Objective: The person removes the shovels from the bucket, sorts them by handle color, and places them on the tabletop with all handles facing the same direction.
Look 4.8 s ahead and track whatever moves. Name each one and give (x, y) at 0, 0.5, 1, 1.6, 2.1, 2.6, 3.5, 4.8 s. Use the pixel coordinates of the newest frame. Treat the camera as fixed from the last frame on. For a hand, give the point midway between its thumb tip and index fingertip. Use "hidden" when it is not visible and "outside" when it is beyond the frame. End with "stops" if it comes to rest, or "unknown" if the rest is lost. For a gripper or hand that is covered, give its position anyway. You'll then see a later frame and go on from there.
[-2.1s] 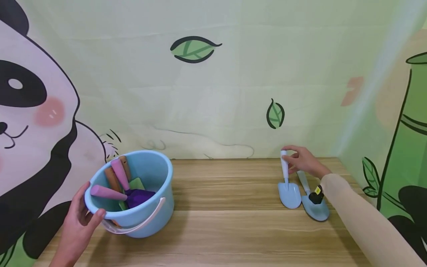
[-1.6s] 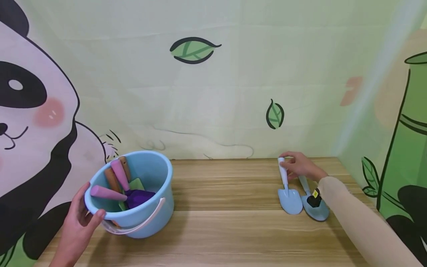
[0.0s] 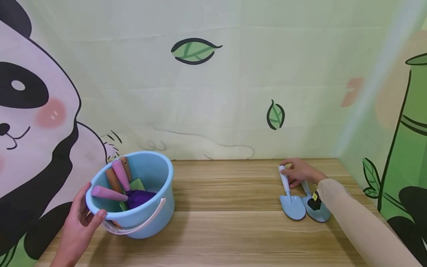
right hand: (272, 167) (272, 167) (272, 166) (274, 162) (272, 159) (267, 158) (249, 153) (205, 138)

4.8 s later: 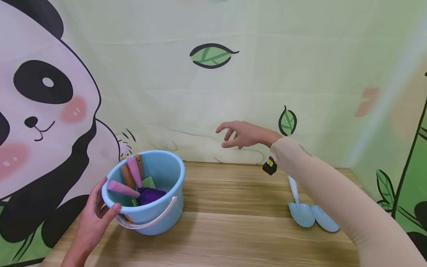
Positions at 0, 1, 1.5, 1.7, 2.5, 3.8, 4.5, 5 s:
right hand: (217, 140) (173, 135) (150, 144) (140, 151) (122, 173) (118, 183) (119, 180) (126, 167)

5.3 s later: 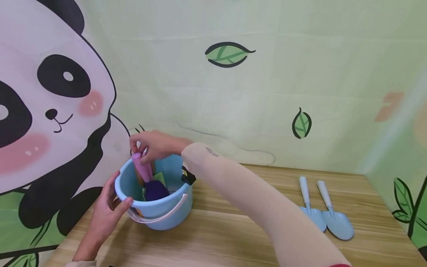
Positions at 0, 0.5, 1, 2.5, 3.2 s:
purple square shovel with pink handle: (147, 180) (150, 173) (152, 163) (176, 128) (199, 124)
right hand: (142, 156) (144, 149) (149, 137) (173, 100) (198, 97)

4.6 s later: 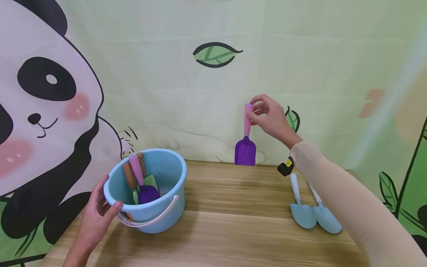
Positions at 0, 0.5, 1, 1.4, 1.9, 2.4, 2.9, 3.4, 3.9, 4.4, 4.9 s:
purple square shovel with pink handle: (247, 135) (256, 146) (262, 160) (267, 170) (270, 181) (269, 186) (267, 190) (265, 194) stops
right hand: (243, 111) (252, 121) (258, 134) (262, 143) (263, 153) (262, 157) (258, 162) (257, 165) (257, 169) stops

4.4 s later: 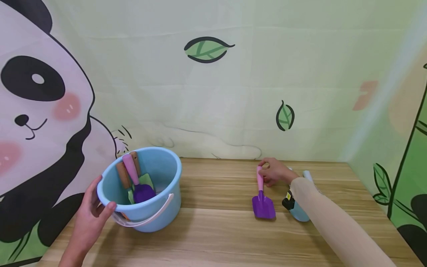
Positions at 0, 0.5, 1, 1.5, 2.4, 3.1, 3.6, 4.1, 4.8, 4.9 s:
right hand: (253, 167) (252, 166) (252, 167) (253, 162) (246, 154) (235, 149) (231, 143) (225, 137) (204, 134) (202, 134)

